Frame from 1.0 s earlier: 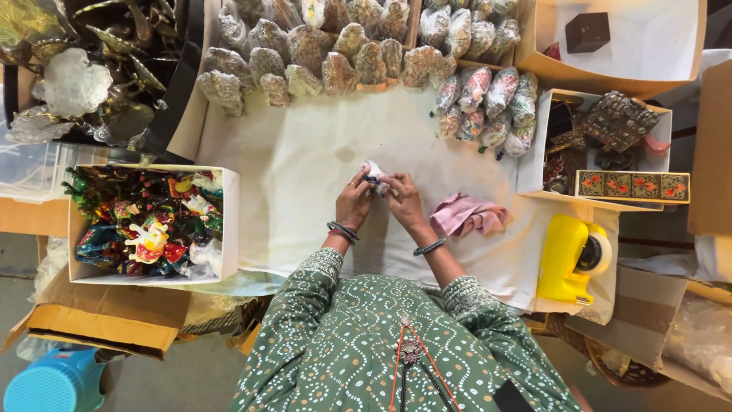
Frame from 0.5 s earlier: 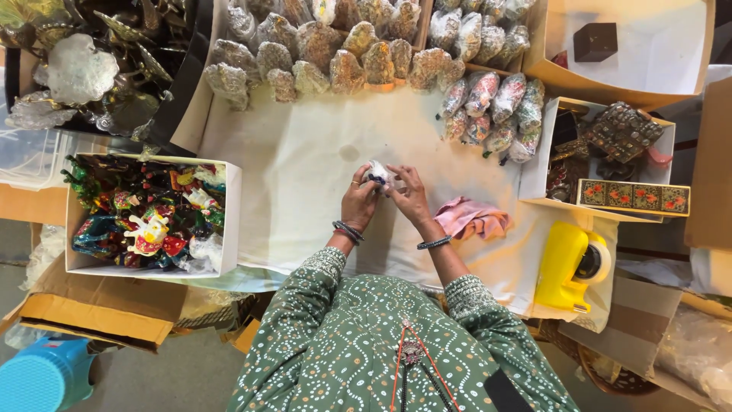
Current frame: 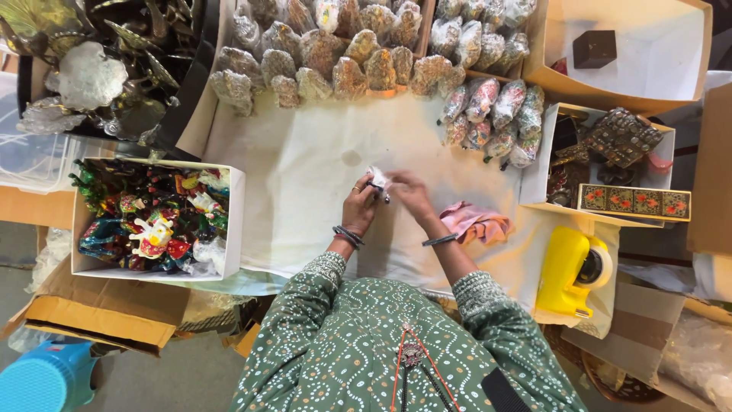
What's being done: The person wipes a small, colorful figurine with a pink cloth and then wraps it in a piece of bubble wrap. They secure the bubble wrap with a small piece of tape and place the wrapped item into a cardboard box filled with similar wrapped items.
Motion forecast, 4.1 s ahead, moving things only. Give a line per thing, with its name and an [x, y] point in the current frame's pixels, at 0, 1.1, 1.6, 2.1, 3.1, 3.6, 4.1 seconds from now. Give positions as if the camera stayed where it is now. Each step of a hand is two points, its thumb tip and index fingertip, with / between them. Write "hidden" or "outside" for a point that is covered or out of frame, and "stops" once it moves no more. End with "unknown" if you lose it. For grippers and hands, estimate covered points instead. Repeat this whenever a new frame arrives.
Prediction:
bubble-wrapped colorful figurine: [377, 182] [407, 193] [409, 198] [410, 199] [402, 190] [410, 191] [432, 148]
left hand: [377, 196]/[377, 189] [395, 203]/[392, 191] [397, 209]/[398, 193] [393, 204]/[395, 193] [386, 193]/[380, 182] [371, 180]/[370, 179] [360, 197]/[348, 184]
right hand: [388, 187]/[387, 174] [405, 207]/[408, 174] [405, 206]/[406, 183] [401, 208]/[405, 181] [400, 203]/[410, 182] [409, 202]/[415, 183] [422, 159]/[437, 148]

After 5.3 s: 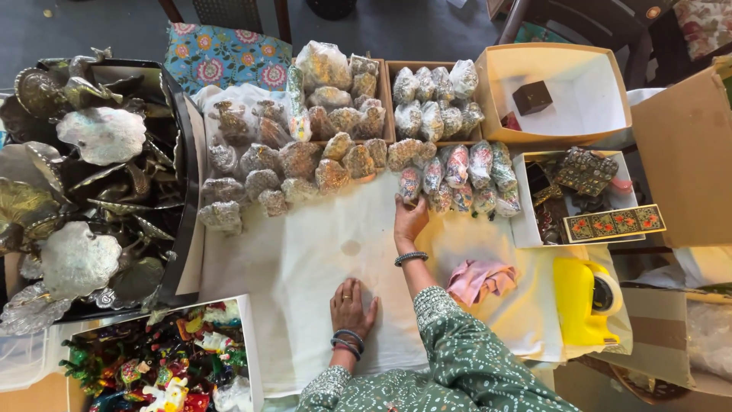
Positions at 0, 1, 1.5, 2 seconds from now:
bubble-wrapped colorful figurine: [409, 184] [415, 180] [426, 185] [426, 185]
pink cloth: [480, 280] [480, 280] [480, 280] [449, 274]
left hand: [375, 299]/[357, 280] [375, 297]/[357, 279] [380, 295]/[362, 278] [403, 339]/[390, 318]
right hand: [396, 194]/[414, 193] [400, 189]/[412, 194] [406, 289]/[406, 269] [451, 286]/[445, 275]

